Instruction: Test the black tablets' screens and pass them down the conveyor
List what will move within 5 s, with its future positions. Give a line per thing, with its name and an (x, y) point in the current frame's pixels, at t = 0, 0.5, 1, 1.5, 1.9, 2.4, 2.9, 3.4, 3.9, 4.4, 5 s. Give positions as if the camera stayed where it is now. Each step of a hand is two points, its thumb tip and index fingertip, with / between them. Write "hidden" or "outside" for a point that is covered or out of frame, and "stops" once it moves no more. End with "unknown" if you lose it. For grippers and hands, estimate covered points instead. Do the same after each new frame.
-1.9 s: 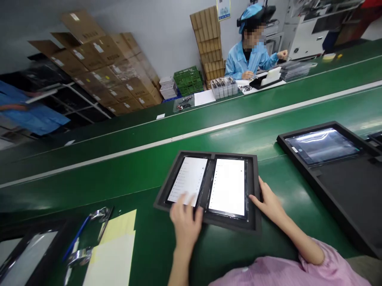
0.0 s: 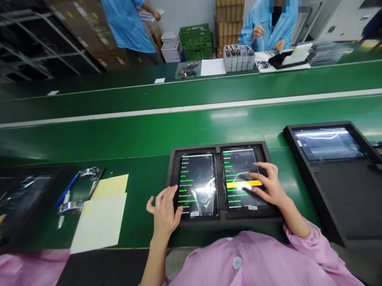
left hand: (182, 203)/(177, 184) (183, 197)/(181, 182) (184, 185)/(184, 177) (211, 169)/(205, 171) (208, 168)/(204, 171) (204, 161)/(204, 157) (201, 153)/(201, 154) (205, 157)/(197, 154) (202, 168)/(202, 153) (209, 159)/(207, 153) (214, 163)/(209, 154)
right hand: (249, 186)/(245, 176) (242, 186)/(240, 175) (249, 175)/(247, 165) (241, 160)/(241, 152) (244, 158)/(242, 153) (250, 155)/(245, 152) (249, 145)/(252, 148) (239, 150)/(250, 149) (245, 167)/(252, 149) (263, 165)/(256, 158) (264, 165)/(257, 159)

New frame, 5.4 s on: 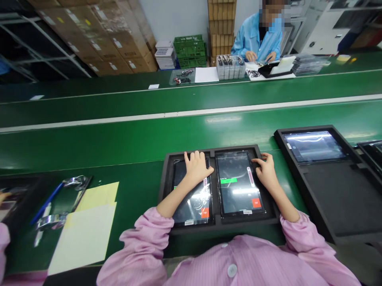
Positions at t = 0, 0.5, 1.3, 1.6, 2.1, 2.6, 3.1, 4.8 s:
left hand: (209, 166)/(204, 159) (209, 166)/(202, 159) (188, 169)/(190, 157) (172, 169)/(181, 159) (180, 168)/(182, 161) (213, 172)/(211, 163) (213, 171)/(212, 165) (138, 153)/(136, 156)
right hand: (258, 167)/(251, 161) (256, 164)/(251, 162) (253, 170)/(246, 176) (254, 169)/(247, 176) (229, 193)/(224, 185) (228, 197)/(225, 191) (257, 167)/(249, 157) unknown

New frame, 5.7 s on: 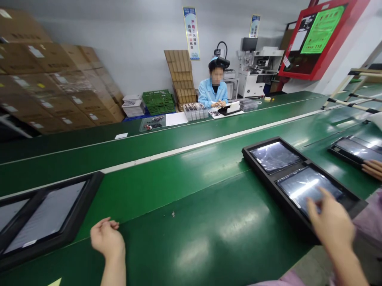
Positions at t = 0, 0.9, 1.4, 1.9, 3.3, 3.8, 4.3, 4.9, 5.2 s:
black foam tray with two tablets: (292, 173) (296, 172) (279, 172) (251, 172) stops
black foam tray with two tablets: (33, 216) (33, 216) (33, 216) (49, 217) (203, 238) stops
left hand: (110, 222)/(108, 221) (112, 222)/(111, 219) (111, 221)/(111, 218) (119, 213)/(115, 212) (159, 266)/(148, 257) (139, 281)/(129, 263) outside/(147, 275) outside/(132, 277) (147, 280)/(145, 262)
right hand: (294, 194)/(298, 185) (281, 190)/(280, 189) unknown

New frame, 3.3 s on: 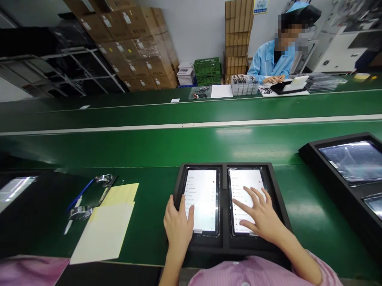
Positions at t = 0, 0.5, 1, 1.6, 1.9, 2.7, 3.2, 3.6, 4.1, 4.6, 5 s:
left hand: (190, 206)/(183, 196) (177, 207)/(172, 193) (181, 220)/(182, 207) (182, 219)/(174, 202) (182, 210)/(181, 198) (191, 188)/(195, 184) (216, 177)/(216, 177) (216, 180)/(211, 184) (206, 175)/(207, 175) (209, 168)/(209, 170) (210, 169)/(205, 174)
right hand: (242, 216)/(237, 200) (274, 197)/(273, 180) (252, 214)/(244, 201) (262, 208)/(259, 192) (264, 205)/(260, 190) (252, 210)/(247, 198) (252, 175)/(251, 166) (254, 176)/(253, 168) (257, 176)/(252, 173) (259, 168)/(261, 171) (257, 162)/(259, 169)

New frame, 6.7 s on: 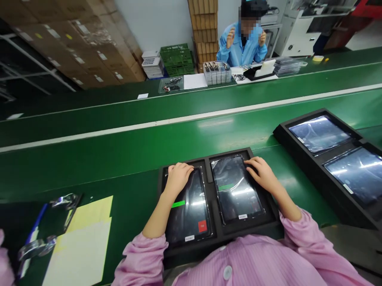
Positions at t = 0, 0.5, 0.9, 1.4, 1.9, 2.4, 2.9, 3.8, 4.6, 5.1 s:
left hand: (191, 167)/(194, 170) (195, 193)/(194, 165) (194, 198)/(197, 166) (200, 184)/(202, 170) (204, 192)/(204, 182) (200, 178)/(203, 180) (200, 178)/(203, 179) (186, 168)/(192, 169) (166, 196)/(174, 176) (165, 182)/(175, 175)
right hand: (247, 167)/(242, 163) (248, 180)/(243, 179) (249, 181)/(242, 183) (250, 180)/(244, 182) (257, 176)/(248, 168) (255, 174)/(247, 164) stops

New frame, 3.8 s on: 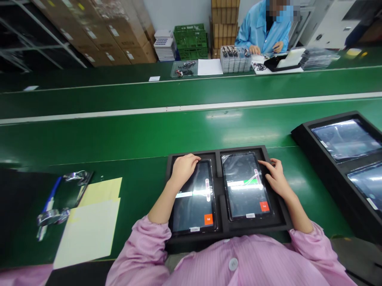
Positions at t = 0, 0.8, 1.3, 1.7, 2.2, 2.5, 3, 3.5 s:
left hand: (195, 159)/(200, 160) (173, 183)/(182, 165) (172, 169)/(183, 164) (175, 162)/(182, 165) (174, 162)/(181, 164) (177, 162)/(180, 164) (184, 166)/(181, 163) (175, 221)/(167, 178)
right hand: (267, 174)/(258, 161) (267, 173)/(258, 162) (267, 172)/(258, 161) (267, 172)/(258, 161) (268, 173)/(258, 161) (267, 172)/(258, 161) (267, 172)/(259, 161) (248, 211)/(238, 206)

